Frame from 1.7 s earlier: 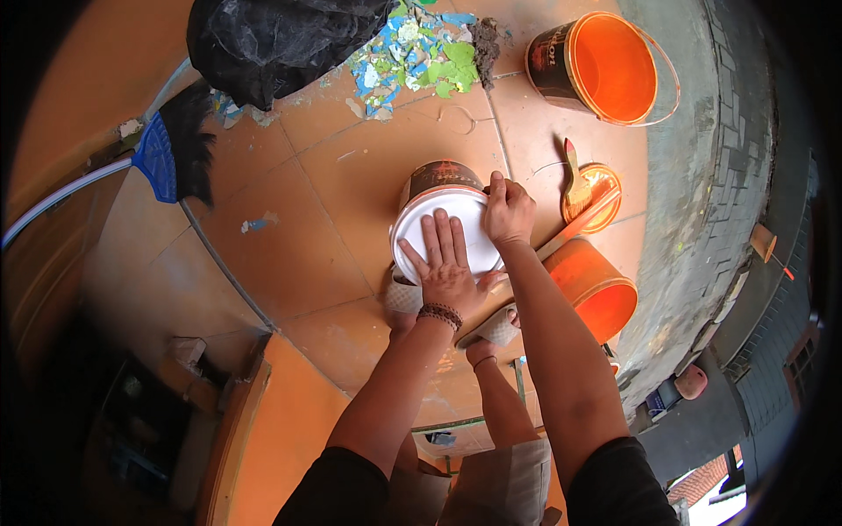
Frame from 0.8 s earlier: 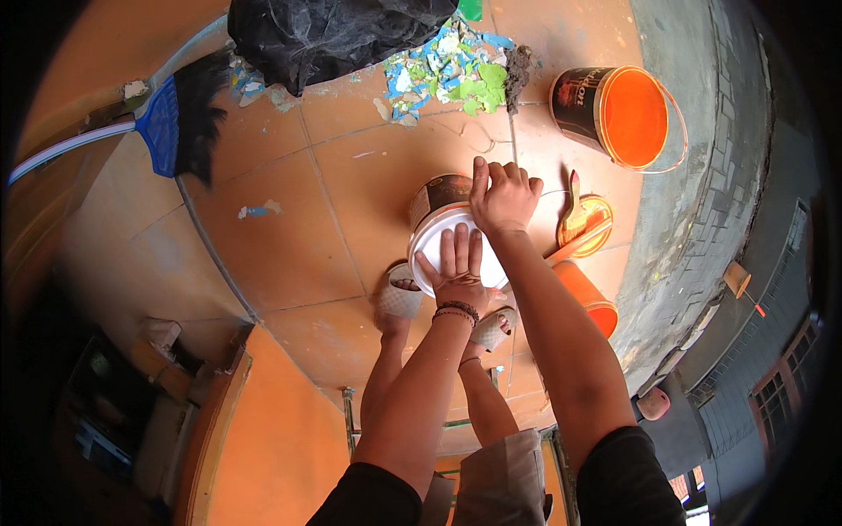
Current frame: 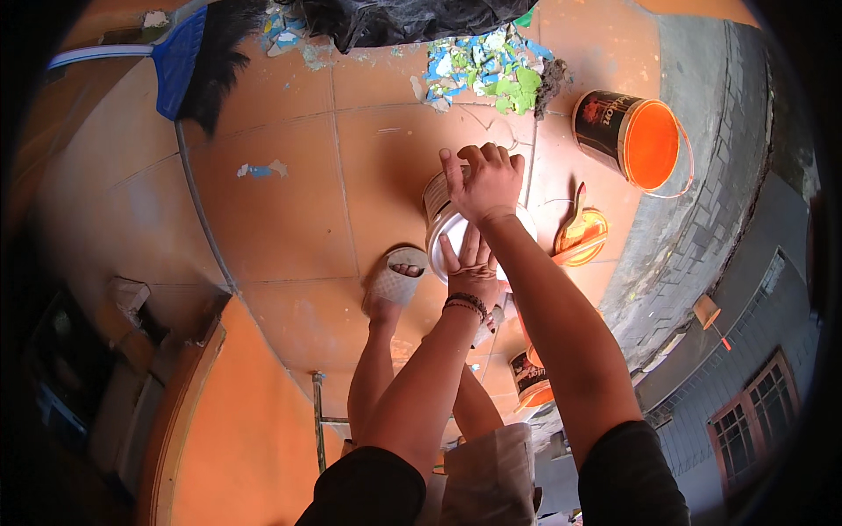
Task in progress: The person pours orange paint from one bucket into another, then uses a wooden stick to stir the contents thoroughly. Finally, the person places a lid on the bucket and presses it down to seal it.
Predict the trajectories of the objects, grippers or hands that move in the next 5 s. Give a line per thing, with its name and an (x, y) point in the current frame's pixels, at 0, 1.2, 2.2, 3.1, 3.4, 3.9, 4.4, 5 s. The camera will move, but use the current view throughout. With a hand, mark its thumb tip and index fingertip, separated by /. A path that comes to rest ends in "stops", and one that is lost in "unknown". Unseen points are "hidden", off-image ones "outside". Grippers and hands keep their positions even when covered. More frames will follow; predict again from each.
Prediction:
left hand: (510, 278)/(497, 232) (484, 284)/(481, 232) (450, 286)/(478, 235) (406, 212)/(386, 212) (405, 215)/(395, 217) (403, 220)/(394, 219) (422, 174)/(404, 179) (420, 180)/(411, 191)
right hand: (447, 153)/(465, 159) (548, 242)/(525, 243) (521, 278)/(497, 265) (544, 220)/(526, 227) (540, 224)/(529, 225) (466, 152)/(479, 155) (487, 151)/(488, 150) (530, 185)/(526, 190)

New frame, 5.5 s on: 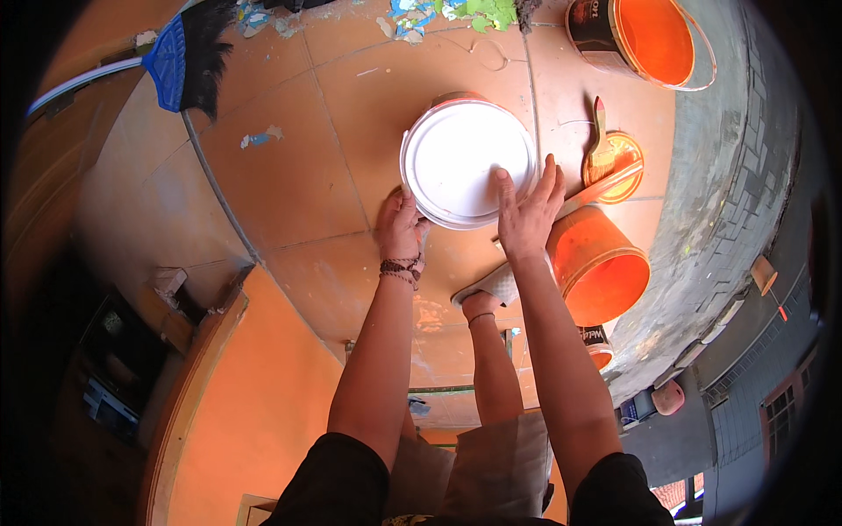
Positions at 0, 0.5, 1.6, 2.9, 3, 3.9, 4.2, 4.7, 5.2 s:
black paint bucket with white lid: (468, 162) (470, 157) (465, 152) (298, 322) (296, 326) (298, 321) stops
left hand: (404, 185)/(419, 187) (426, 192)/(439, 198) (434, 195)/(447, 208) (297, 325)/(304, 327) (295, 330)/(301, 330) (308, 325)/(282, 331) (310, 319)/(287, 326) (286, 315)/(275, 327) (289, 316)/(278, 327)
right hand: (500, 174)/(552, 159) (477, 205)/(542, 189) (459, 210)/(486, 131) (601, 371)/(609, 352) (600, 370)/(606, 351) (422, 368)/(435, 349) (431, 347)/(432, 332) (315, 343)/(339, 317) (296, 339)/(321, 310)

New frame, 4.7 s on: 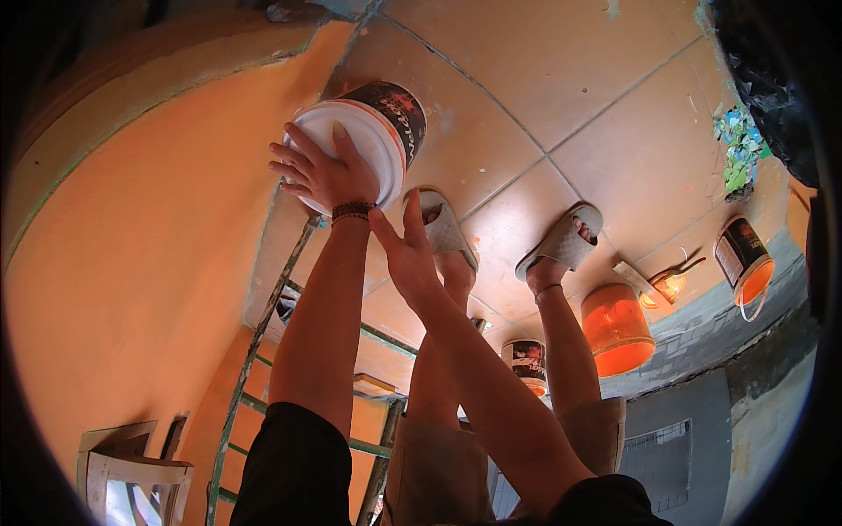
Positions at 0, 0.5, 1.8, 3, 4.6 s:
left hand: (338, 127)/(286, 128) (340, 132)/(289, 132) (348, 134)/(293, 130) (327, 127)/(281, 127) (381, 159)/(327, 144)
right hand: (378, 213)/(412, 198) (350, 183)/(413, 171) (423, 158)/(420, 107) (576, 322)/(586, 317) (249, 83)/(294, 109)

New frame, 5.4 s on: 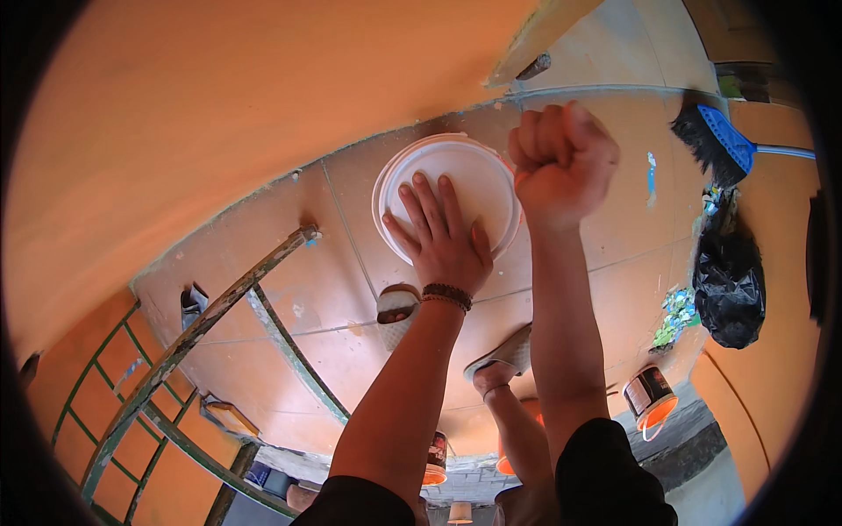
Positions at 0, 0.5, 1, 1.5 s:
black paint bucket with white lid: (449, 194) (447, 193) (456, 191) (467, 204)
right hand: (544, 107)/(538, 155) (547, 131)/(539, 170) (592, 292)/(599, 298) (631, 349)/(632, 340)

